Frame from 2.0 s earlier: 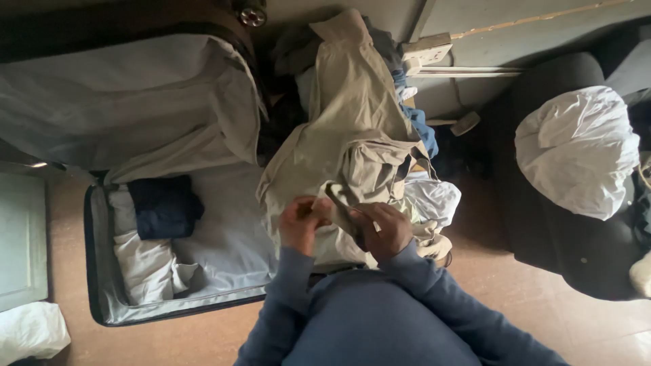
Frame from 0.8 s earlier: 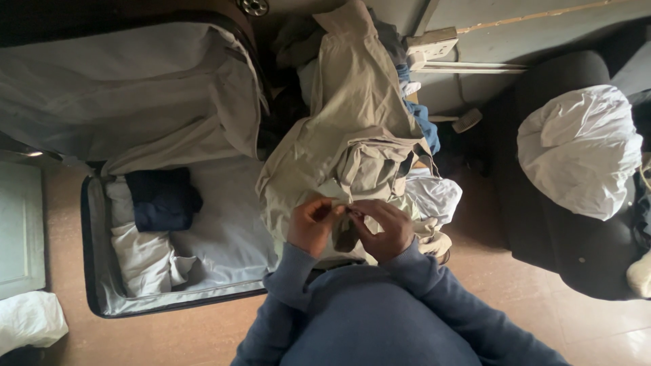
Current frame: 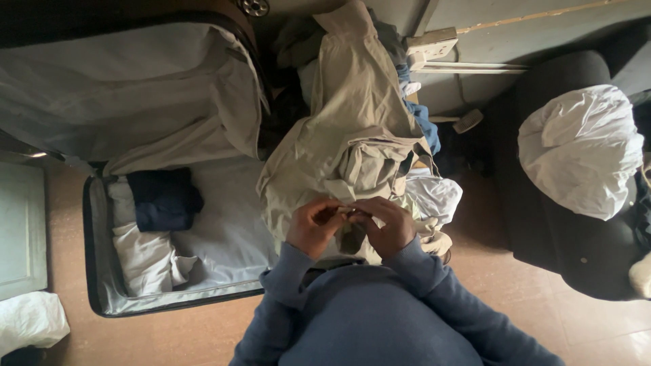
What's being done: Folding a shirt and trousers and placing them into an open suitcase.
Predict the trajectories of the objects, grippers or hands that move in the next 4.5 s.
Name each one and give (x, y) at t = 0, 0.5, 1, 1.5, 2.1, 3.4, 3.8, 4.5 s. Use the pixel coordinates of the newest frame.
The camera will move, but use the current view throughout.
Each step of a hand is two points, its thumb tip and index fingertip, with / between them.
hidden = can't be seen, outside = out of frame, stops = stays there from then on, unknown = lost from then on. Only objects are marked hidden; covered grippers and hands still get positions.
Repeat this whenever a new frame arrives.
beige button-up shirt: (336, 137) (335, 139) (334, 140) (332, 138) (333, 137) (345, 134) (355, 145) (360, 135)
left hand: (342, 216)/(342, 207) (346, 217)/(345, 209) (340, 203)/(347, 207) (342, 209)/(348, 213) (344, 208)/(350, 212) (303, 201)/(296, 194) (312, 196)/(299, 188) (367, 237)/(368, 218)
right hand: (356, 218)/(354, 202) (361, 212)/(357, 204) (364, 214)/(359, 206) (360, 213)/(359, 203) (361, 211)/(360, 201) (343, 207)/(346, 192) (403, 176)/(410, 153) (351, 188)/(370, 158)

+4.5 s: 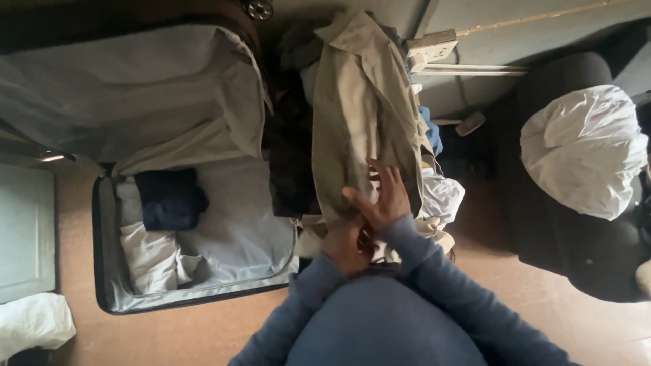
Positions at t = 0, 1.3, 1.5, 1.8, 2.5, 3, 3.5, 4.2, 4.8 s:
beige button-up shirt: (361, 137) (352, 147) (355, 139) (349, 149) (357, 138) (362, 138) (361, 138) stops
left hand: (370, 238)/(371, 219) (260, 161)/(259, 146) (291, 159)/(293, 153) (238, 150)/(250, 141) (388, 236)/(375, 213) (317, 179)/(307, 161) (354, 215)/(347, 197) (321, 222)/(333, 215) (335, 223)/(317, 207)
right hand: (353, 190)/(372, 159) (421, 168)/(431, 154) (344, 196)/(364, 169) (397, 188)/(392, 181) (399, 163)/(378, 159) (369, 205)/(358, 192) (365, 209)/(356, 186) (370, 205)/(370, 199) (367, 214)/(366, 201)

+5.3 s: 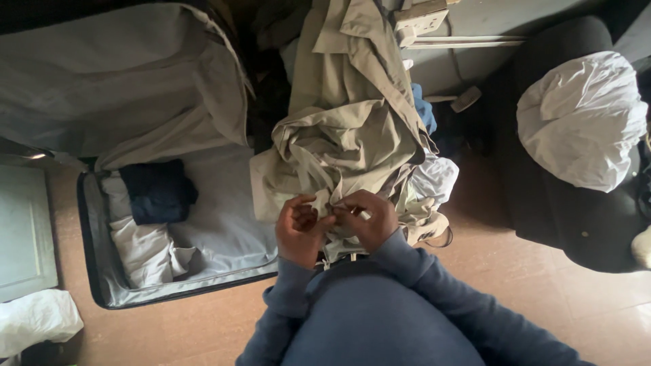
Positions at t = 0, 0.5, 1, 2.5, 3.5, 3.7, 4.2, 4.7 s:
left hand: (332, 220)/(313, 200) (332, 218)/(316, 201) (330, 215)/(312, 202) (339, 223)/(345, 199) (342, 211)/(338, 207) (333, 207)/(327, 203) (302, 210)/(300, 210) (310, 197)/(295, 180)
right hand: (340, 211)/(341, 205) (344, 214)/(338, 207) (344, 212)/(339, 207) (348, 220)/(345, 216) (349, 211)/(348, 201) (345, 207)/(344, 195) (381, 102)/(401, 67) (343, 151)/(351, 120)

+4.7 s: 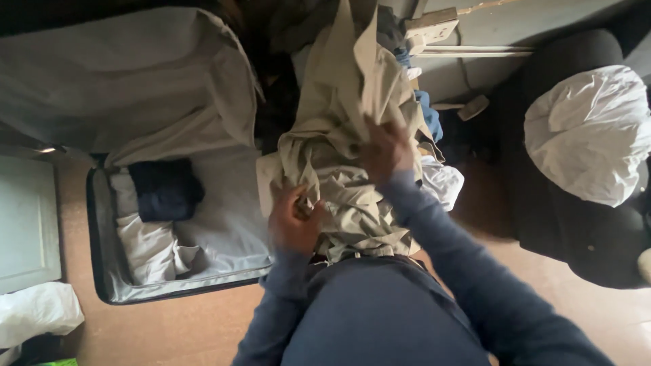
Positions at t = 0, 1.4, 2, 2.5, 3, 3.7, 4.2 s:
left hand: (317, 200)/(303, 183) (351, 179)/(349, 167) (345, 167)/(344, 162) (348, 173)/(348, 165) (344, 176)/(348, 167) (348, 175)/(352, 165) (356, 172)/(351, 157)
right hand: (351, 155)/(360, 124) (359, 167)/(363, 162) (357, 177)/(361, 171) (363, 173)/(366, 172) (366, 175)/(364, 172) (364, 176)/(362, 171) (360, 175)/(361, 170)

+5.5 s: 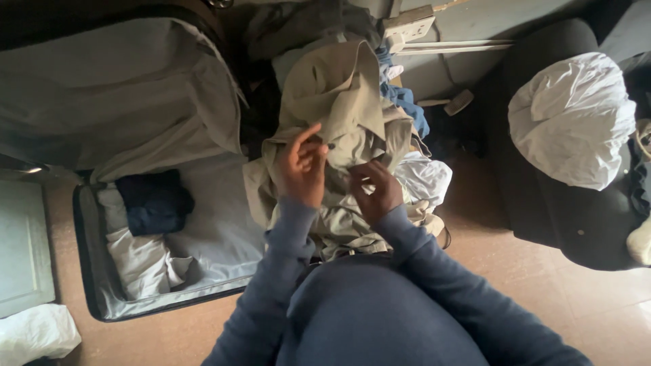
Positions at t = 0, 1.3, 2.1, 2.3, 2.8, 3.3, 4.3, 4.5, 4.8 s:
left hand: (326, 146)/(318, 129) (332, 183)/(328, 177) (344, 190)/(338, 184) (338, 186)/(331, 179) (340, 186)/(334, 175) (341, 188)/(338, 179) (342, 189)/(338, 185) (341, 189)/(338, 184) (337, 187)/(335, 183)
right hand: (348, 180)/(352, 173) (353, 176)/(355, 174) (350, 179)/(355, 175) (353, 180)/(358, 174) (351, 184)/(353, 176) (355, 184)/(354, 175) (356, 185)/(354, 177) (356, 187)/(353, 179) (351, 193)/(346, 184)

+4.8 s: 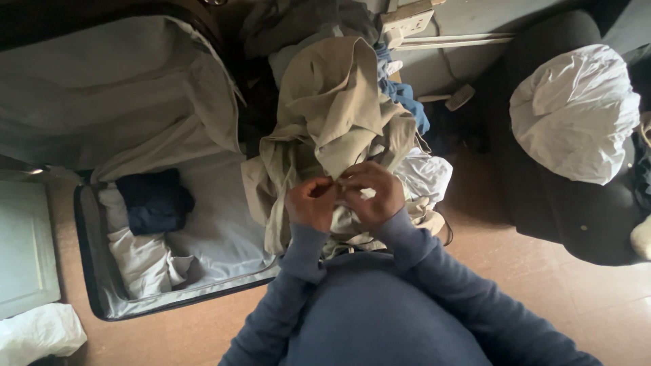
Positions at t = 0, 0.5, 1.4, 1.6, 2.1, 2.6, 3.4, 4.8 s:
left hand: (334, 186)/(333, 182) (336, 185)/(335, 179) (334, 178)/(315, 160) (335, 180)/(317, 160) (342, 184)/(323, 161) (335, 178)/(318, 158) (336, 181)/(312, 153) (319, 189)/(306, 195)
right hand: (349, 192)/(344, 183) (343, 187)/(341, 177) (346, 181)/(353, 172) (349, 184)/(352, 176) (350, 188)/(350, 182) (343, 184)/(356, 175) (348, 185)/(343, 177) (363, 172)/(364, 168)

